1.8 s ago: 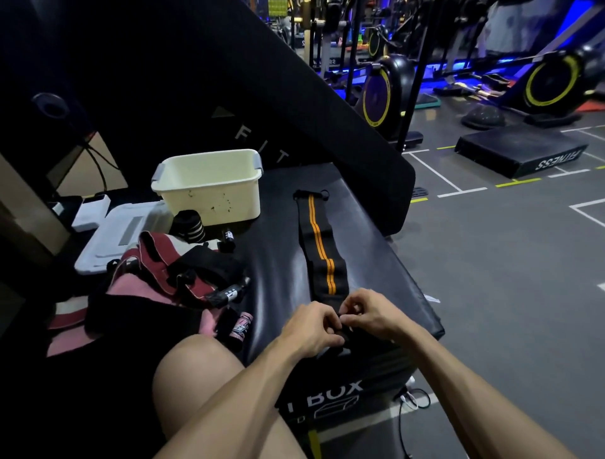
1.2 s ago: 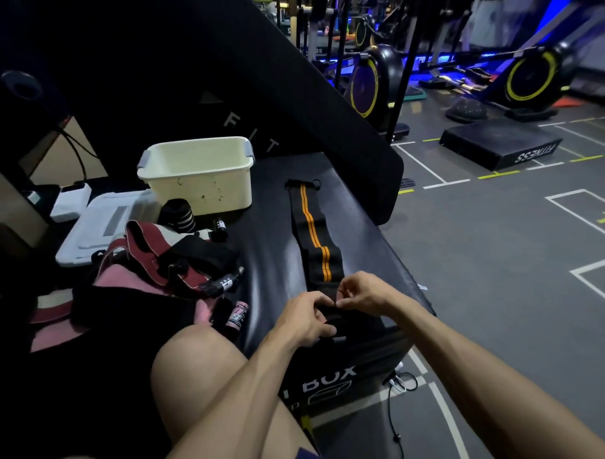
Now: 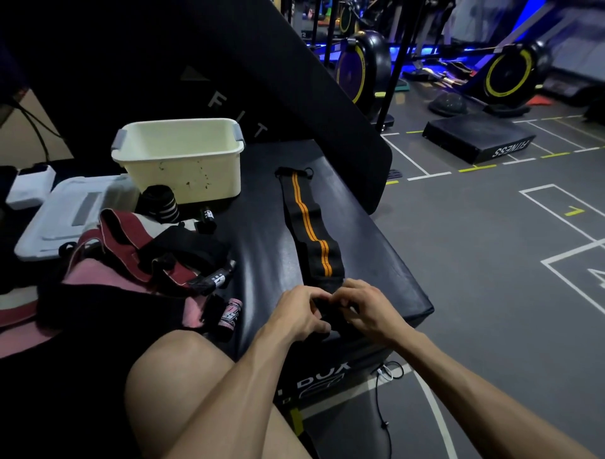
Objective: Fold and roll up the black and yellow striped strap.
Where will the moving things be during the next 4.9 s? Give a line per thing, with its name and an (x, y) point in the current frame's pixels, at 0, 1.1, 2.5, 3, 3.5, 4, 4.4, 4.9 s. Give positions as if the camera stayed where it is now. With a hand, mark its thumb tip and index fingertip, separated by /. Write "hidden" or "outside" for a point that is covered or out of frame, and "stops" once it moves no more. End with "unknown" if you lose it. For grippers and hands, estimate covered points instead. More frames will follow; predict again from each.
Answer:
left hand: (329, 328)/(336, 301) (337, 280)/(329, 281) (329, 281)/(334, 263) (317, 239)/(323, 234) (305, 224)/(318, 215) (310, 224)/(286, 222) (309, 222)/(293, 233) (291, 204)/(279, 212)
right hand: (341, 308)/(332, 304) (346, 282)/(340, 278) (341, 318)/(339, 315) (341, 308)/(344, 311) (339, 308)/(342, 309) (339, 309)/(343, 311) (338, 309)/(341, 310) (332, 296)/(331, 295)

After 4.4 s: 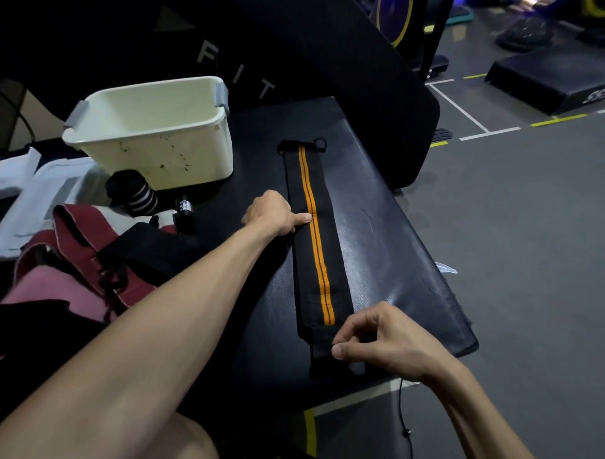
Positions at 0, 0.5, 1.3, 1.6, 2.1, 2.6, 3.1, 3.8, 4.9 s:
black strap with yellow-orange stripes: (318, 249) (310, 233) (304, 234) (302, 236) (300, 243) stops
left hand: (312, 214)/(292, 227) (291, 188)/(276, 200) (321, 322)/(317, 313) (319, 322)/(316, 313) (319, 339)/(311, 333) (316, 341)/(308, 341) (319, 332)/(304, 321) (317, 323)/(307, 328) (320, 326)/(314, 323)
right hand: (332, 351)/(336, 351) (328, 326)/(327, 323) (330, 323)/(328, 322) (330, 327)/(327, 323) (332, 338)/(334, 338) (331, 338)/(342, 345) (334, 329)/(351, 340) (327, 328)/(343, 336) (324, 338)/(336, 331)

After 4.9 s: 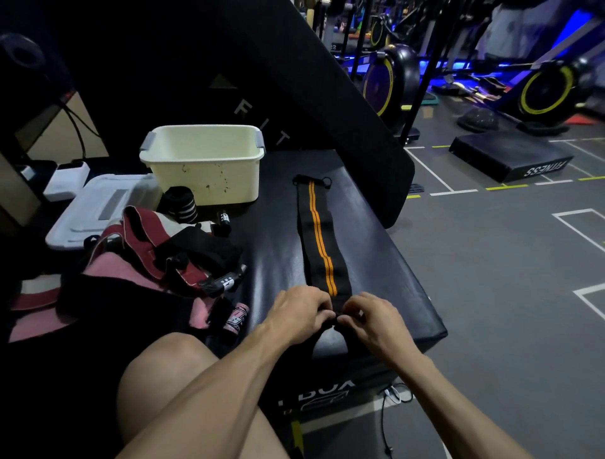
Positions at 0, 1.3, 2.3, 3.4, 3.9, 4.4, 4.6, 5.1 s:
black strap with yellow-orange stripes: (321, 248) (321, 248) (322, 247) (324, 248) (326, 258) (327, 259) (329, 263) (328, 265)
left hand: (335, 307)/(329, 307) (334, 310)/(328, 307) (331, 301)/(329, 303) (328, 285)/(335, 279) (336, 291)/(337, 286) (331, 292)/(357, 286) (337, 294)/(346, 285) (340, 295)/(347, 279)
right hand: (337, 318)/(345, 314) (333, 325)/(339, 313) (334, 312)/(341, 302) (328, 310)/(331, 299) (331, 327)/(333, 320) stops

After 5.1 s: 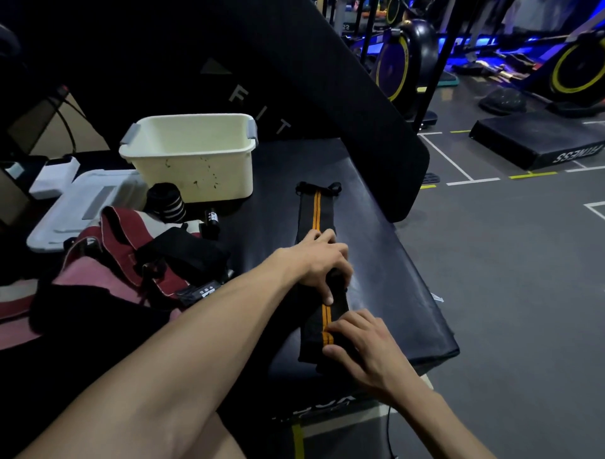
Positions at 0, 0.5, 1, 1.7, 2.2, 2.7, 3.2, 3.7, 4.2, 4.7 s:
left hand: (335, 306)/(345, 287) (326, 286)/(347, 278) (329, 280)/(315, 252) (316, 274)/(310, 261) (315, 271)/(315, 263) (316, 270)/(313, 261) (315, 268)/(312, 258) (318, 292)/(310, 281) (318, 278)/(324, 256) (321, 275)/(324, 256)
right hand: (324, 341)/(325, 332) (325, 342)/(325, 330) (324, 347)/(327, 332) (323, 344)/(325, 334) (320, 327)/(321, 334) (316, 310)/(318, 309) (313, 344)/(319, 319) (307, 344)/(318, 336) (311, 334)/(319, 334) (307, 327)/(315, 324)

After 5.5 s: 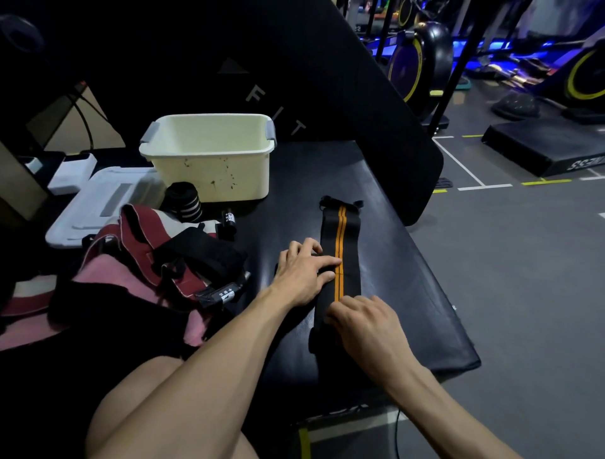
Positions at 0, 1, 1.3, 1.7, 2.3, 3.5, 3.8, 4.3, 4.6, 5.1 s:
black strap with yellow-orange stripes: (339, 271) (340, 287) (338, 281) (338, 277) (339, 284) (338, 285) (337, 282) (336, 277) (337, 279) (339, 283)
left hand: (334, 268)/(341, 256) (343, 302)/(340, 280) (339, 291)/(339, 277) (337, 284)/(339, 275) (340, 280)/(337, 272) (341, 272)/(341, 257) (337, 275)/(342, 257) (337, 276)/(341, 259) (338, 273)/(342, 255) (344, 289)/(349, 268)
right hand: (328, 319)/(338, 330) (329, 344)/(330, 327) (331, 321)/(329, 314) (332, 307)/(328, 302) (334, 339)/(328, 303) (335, 317)/(335, 315) (334, 313)/(332, 316) (333, 297)/(339, 296) (334, 346)/(333, 303) (330, 325)/(337, 295)

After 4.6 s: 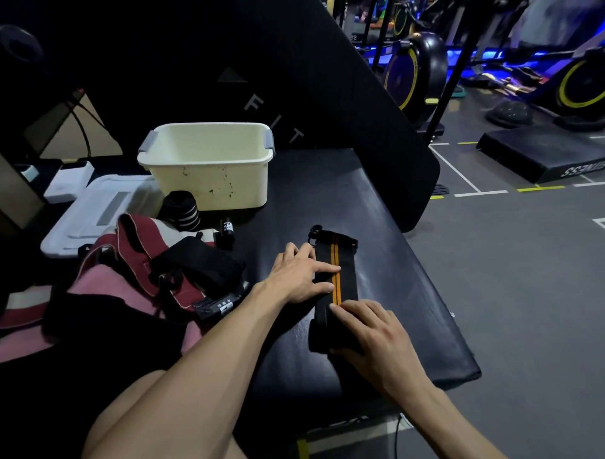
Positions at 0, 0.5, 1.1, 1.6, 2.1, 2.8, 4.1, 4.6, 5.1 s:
black strap with yellow-orange stripes: (336, 289) (339, 293) (340, 285) (338, 278) (337, 279) (336, 277) (336, 260) outside outside
left hand: (337, 282)/(341, 264) (343, 299)/(348, 278) (332, 290)/(329, 279) (328, 281)/(327, 278) (325, 282)/(324, 278) (320, 302)/(331, 289) (325, 270)/(313, 242) outside outside
right hand: (333, 358)/(332, 313) (329, 336)/(337, 306) (332, 296)/(330, 279) (326, 295)/(329, 287) (332, 304)/(345, 278) (343, 270)/(346, 257) (336, 261)/(342, 268) outside/(4, 214) outside

